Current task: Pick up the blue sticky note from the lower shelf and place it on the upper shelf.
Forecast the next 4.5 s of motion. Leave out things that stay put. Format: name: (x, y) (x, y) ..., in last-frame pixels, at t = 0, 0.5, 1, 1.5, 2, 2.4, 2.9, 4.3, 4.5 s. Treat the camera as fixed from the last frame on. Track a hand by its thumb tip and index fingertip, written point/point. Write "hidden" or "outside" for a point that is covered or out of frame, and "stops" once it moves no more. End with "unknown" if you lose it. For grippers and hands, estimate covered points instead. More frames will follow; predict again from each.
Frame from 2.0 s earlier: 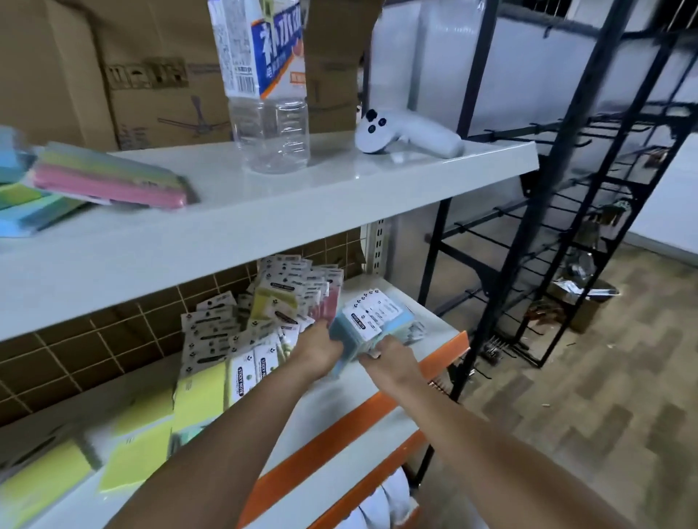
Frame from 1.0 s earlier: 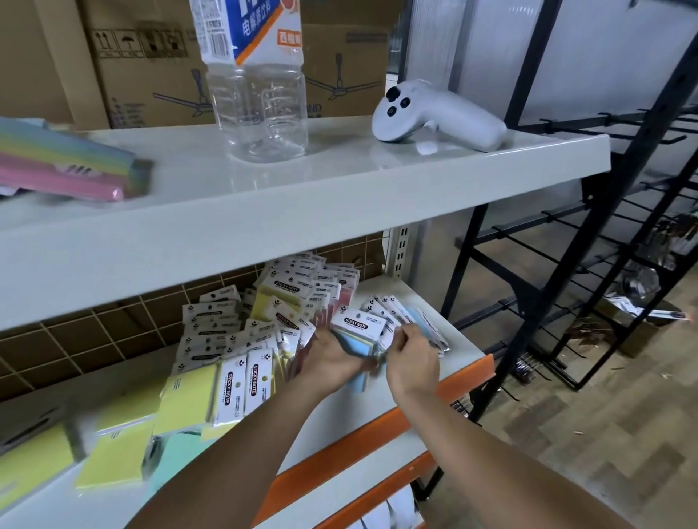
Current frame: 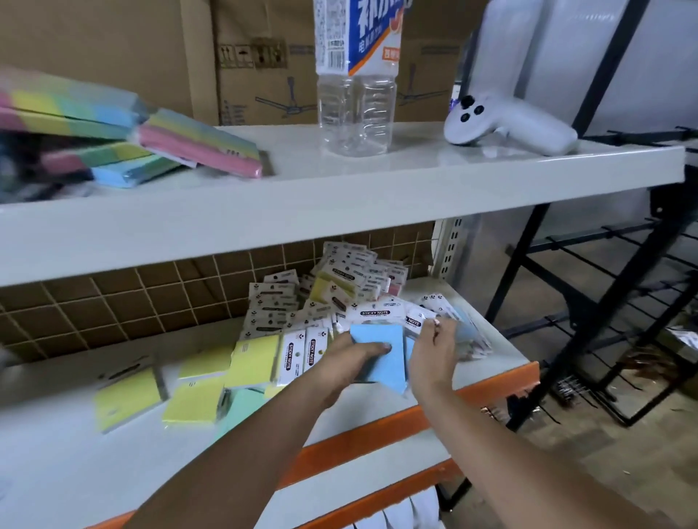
bunch of blue sticky note packs: (382, 345) (240, 365) outside outside outside outside outside outside outside
left hand: (388, 350)/(382, 339) (261, 351)/(260, 352) outside outside outside outside outside outside outside
right hand: (432, 319)/(429, 322) (269, 334)/(305, 326) outside outside outside outside outside outside outside

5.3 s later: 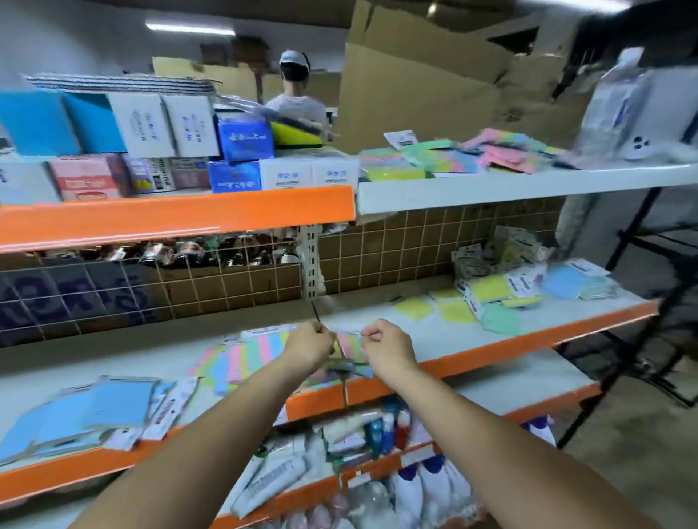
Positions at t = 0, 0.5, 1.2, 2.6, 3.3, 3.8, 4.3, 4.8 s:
bunch of blue sticky note packs: (571, 278) (571, 278) (571, 278) (585, 271) (587, 276) (589, 276) (564, 281) (492, 310)
left hand: (325, 336)/(332, 345) (474, 342)/(482, 351) (578, 304)/(575, 306) (587, 288)/(566, 274) (601, 285)/(580, 275) (622, 274)/(580, 267) (566, 285)/(554, 285) (496, 314)/(480, 314)
right hand: (363, 340)/(357, 335) (511, 344)/(505, 344) (609, 315)/(599, 318) (594, 279)/(600, 284) (597, 264)/(592, 271) (583, 277)/(582, 272) (570, 268)/(569, 271) (501, 295)/(502, 297)

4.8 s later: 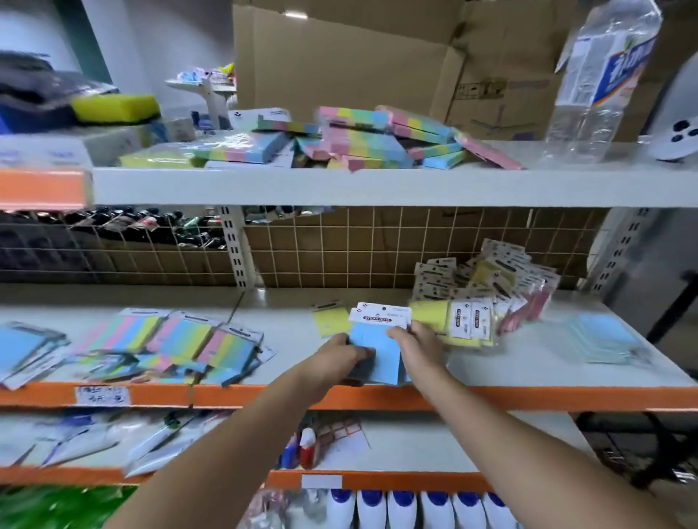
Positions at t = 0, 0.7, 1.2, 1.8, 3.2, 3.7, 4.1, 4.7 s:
bunch of blue sticky note packs: (377, 345) (208, 362) (120, 332) (38, 324) outside outside stops
left hand: (373, 351)/(365, 347) (209, 363)/(200, 363) (116, 329)/(120, 339) (19, 330)/(18, 336) outside outside outside outside
right hand: (390, 328)/(393, 332) (201, 349)/(232, 351) (121, 319)/(141, 323) (54, 310)/(78, 317) outside/(55, 320) outside/(46, 328) (17, 328)/(55, 326) (12, 328)/(41, 326)

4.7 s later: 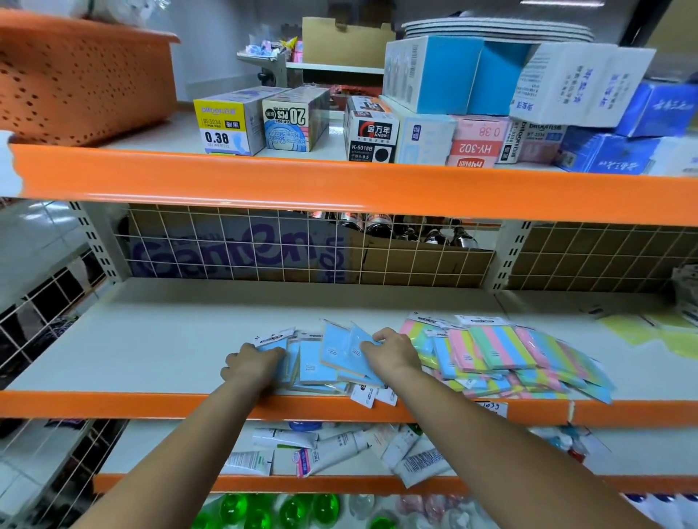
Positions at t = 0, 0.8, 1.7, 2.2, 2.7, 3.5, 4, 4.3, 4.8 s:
left hand: (279, 349)/(254, 352) (276, 354)/(261, 347) (330, 326)/(312, 321) (470, 329)/(469, 339) (687, 386)/outside outside outside outside outside
right hand: (365, 338)/(373, 334) (368, 338)/(369, 337) (408, 353)/(393, 352) (520, 348)/(520, 363) outside outside outside outside outside

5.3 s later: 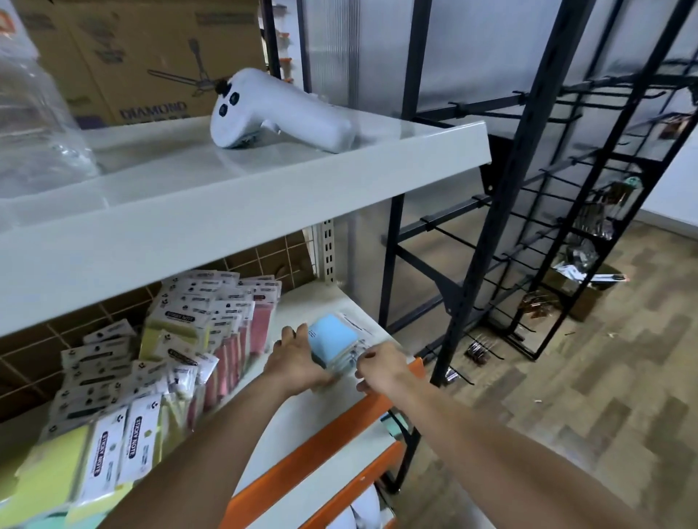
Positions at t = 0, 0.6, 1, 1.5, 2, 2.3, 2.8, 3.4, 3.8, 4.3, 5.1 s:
bunch of blue sticky note packs: (333, 340) (326, 347) (312, 361) (260, 421) outside outside outside hidden hidden hidden hidden
left hand: (338, 375)/(304, 323) (341, 377)/(299, 348) (281, 369)/(291, 373) (229, 447)/(233, 425) outside outside outside unknown
right hand: (370, 366)/(357, 375) (321, 339)/(338, 362) (323, 360)/(325, 357) (245, 419)/(259, 414) outside outside outside unknown

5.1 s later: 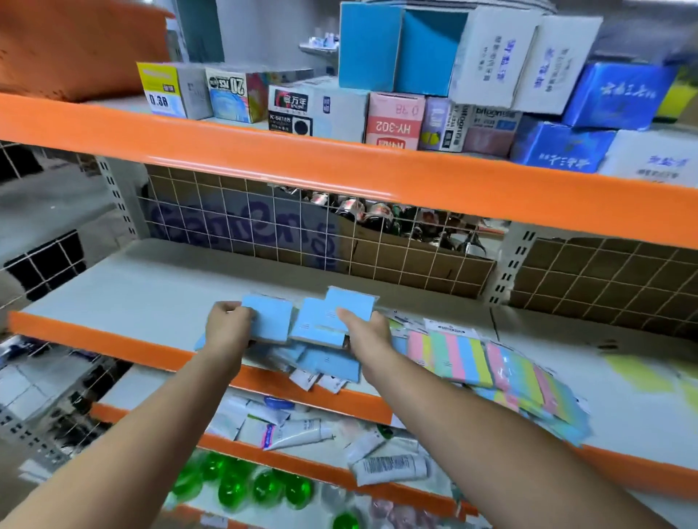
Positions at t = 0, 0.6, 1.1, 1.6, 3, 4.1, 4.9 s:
bunch of blue sticky note packs: (313, 325) (266, 326) (275, 328) (274, 330) (279, 333) stops
left hand: (250, 312)/(245, 303) (232, 318)/(225, 322) (240, 313)/(230, 316) (240, 315)/(231, 318) (233, 318)/(225, 313) (257, 299)/(249, 296) (454, 336)/(453, 342)
right hand: (338, 308)/(355, 315) (296, 308)/(312, 312) (313, 320)/(332, 312) (311, 327)/(324, 321) (322, 336)/(338, 324) (335, 337)/(336, 321) (488, 366)/(486, 364)

